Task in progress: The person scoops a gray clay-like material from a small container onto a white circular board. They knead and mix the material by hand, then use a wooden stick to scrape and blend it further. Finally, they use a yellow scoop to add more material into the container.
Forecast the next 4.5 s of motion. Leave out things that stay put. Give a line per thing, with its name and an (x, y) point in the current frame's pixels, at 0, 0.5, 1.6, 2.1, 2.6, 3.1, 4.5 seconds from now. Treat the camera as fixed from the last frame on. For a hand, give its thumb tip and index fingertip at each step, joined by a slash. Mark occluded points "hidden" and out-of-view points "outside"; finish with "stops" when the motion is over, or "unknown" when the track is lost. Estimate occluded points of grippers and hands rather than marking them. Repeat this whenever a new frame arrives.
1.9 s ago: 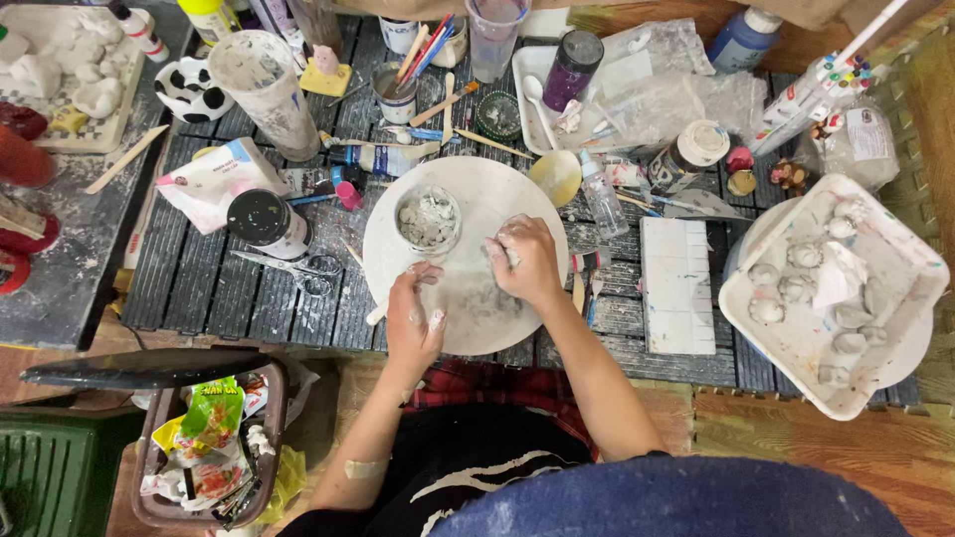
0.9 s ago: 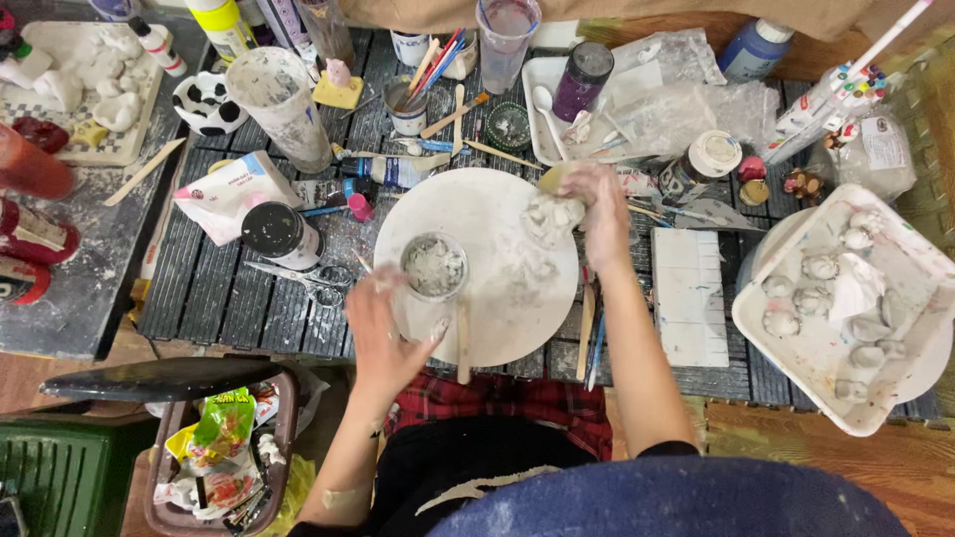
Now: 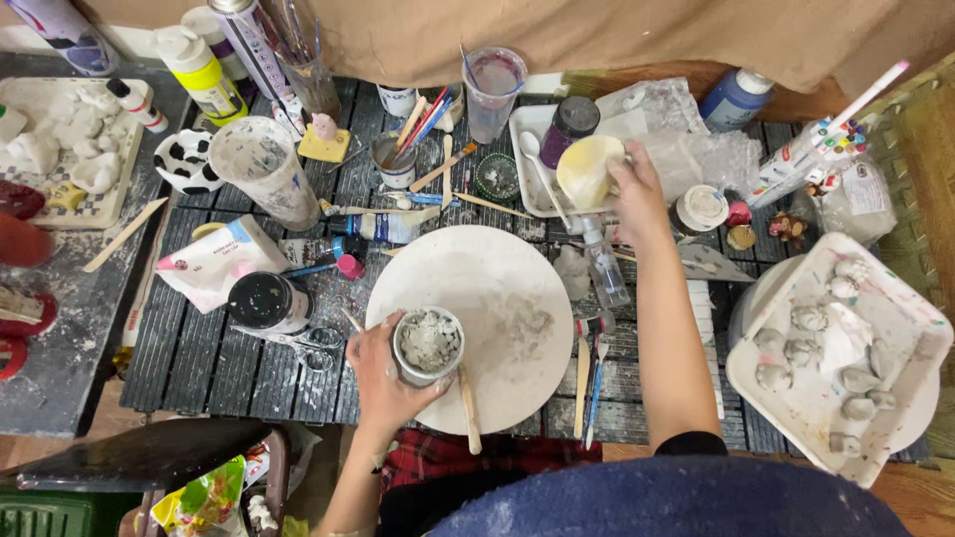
small round container of gray clay: (428, 345) (409, 306) (399, 296) (396, 306) (393, 348) (401, 410) (391, 418)
round yellow sponge scoop: (588, 170) (504, 41) (504, 46) (506, 55) (475, 149) (431, 321) (421, 334)
left hand: (449, 381)/(398, 315) (450, 375)/(401, 307) (448, 374)/(399, 304) (446, 375)/(400, 306) (445, 382)/(393, 316) (429, 355)/(418, 334) (460, 395)/(394, 332)
right hand: (608, 163)/(612, 145) (524, 50)/(529, 37) (525, 35)/(528, 26) (530, 42)/(534, 33) (507, 138)/(504, 124) (453, 304)/(449, 287) (428, 278)/(424, 322)

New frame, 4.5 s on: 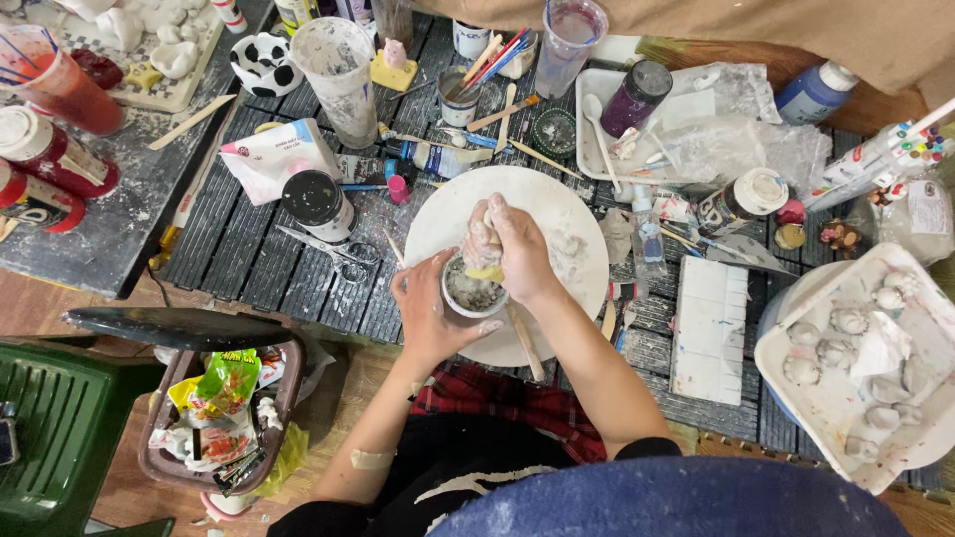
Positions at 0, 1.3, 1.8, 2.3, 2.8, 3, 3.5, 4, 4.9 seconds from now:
small round container of gray clay: (475, 288) (477, 276) (475, 251) (480, 240) (475, 255) (478, 264) (465, 295) (465, 309) (471, 300)
round yellow sponge scoop: (483, 251) (500, 213) outside (587, 6) (592, 8) (607, 6) (499, 261) (482, 262) (531, 238)
left hand: (499, 326)/(449, 251) (493, 322)/(448, 239) (491, 305)/(455, 224) (487, 297)/(463, 214) (485, 308)/(462, 225) (487, 318)/(459, 233) (489, 333)/(442, 265) (494, 339)/(440, 276) (495, 337)/(447, 271)
right hand: (499, 198)/(486, 241) (514, 180)/(486, 181) outside outside outside outside (523, 236)/(506, 226) (488, 239)/(472, 232) (549, 208)/(533, 200)

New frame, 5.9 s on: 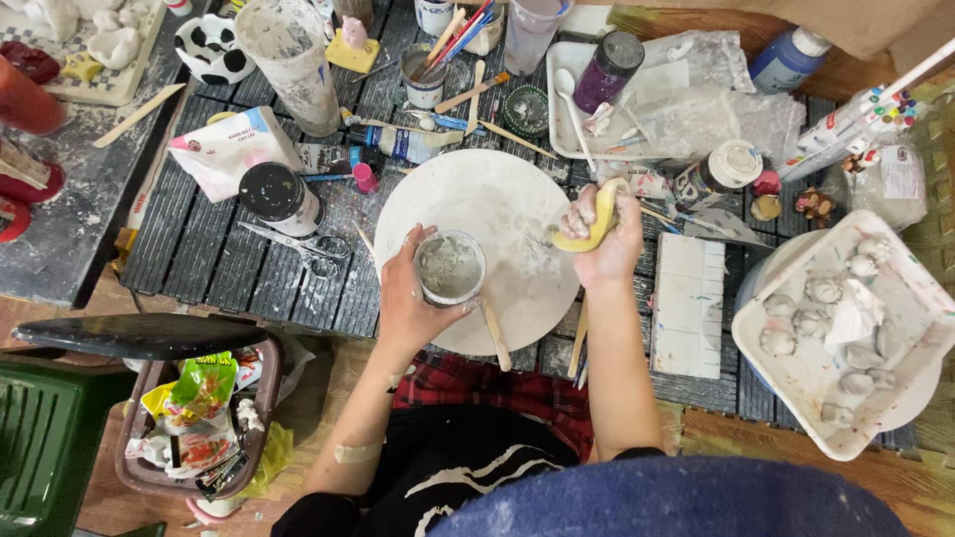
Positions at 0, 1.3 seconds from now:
small round container of gray clay: (449, 267) (347, 266)
round yellow sponge scoop: (592, 221) (733, 243)
left hand: (475, 307)/(417, 227) (470, 313)/(450, 244)
right hand: (623, 188)/(604, 195) (790, 223)/(761, 221)

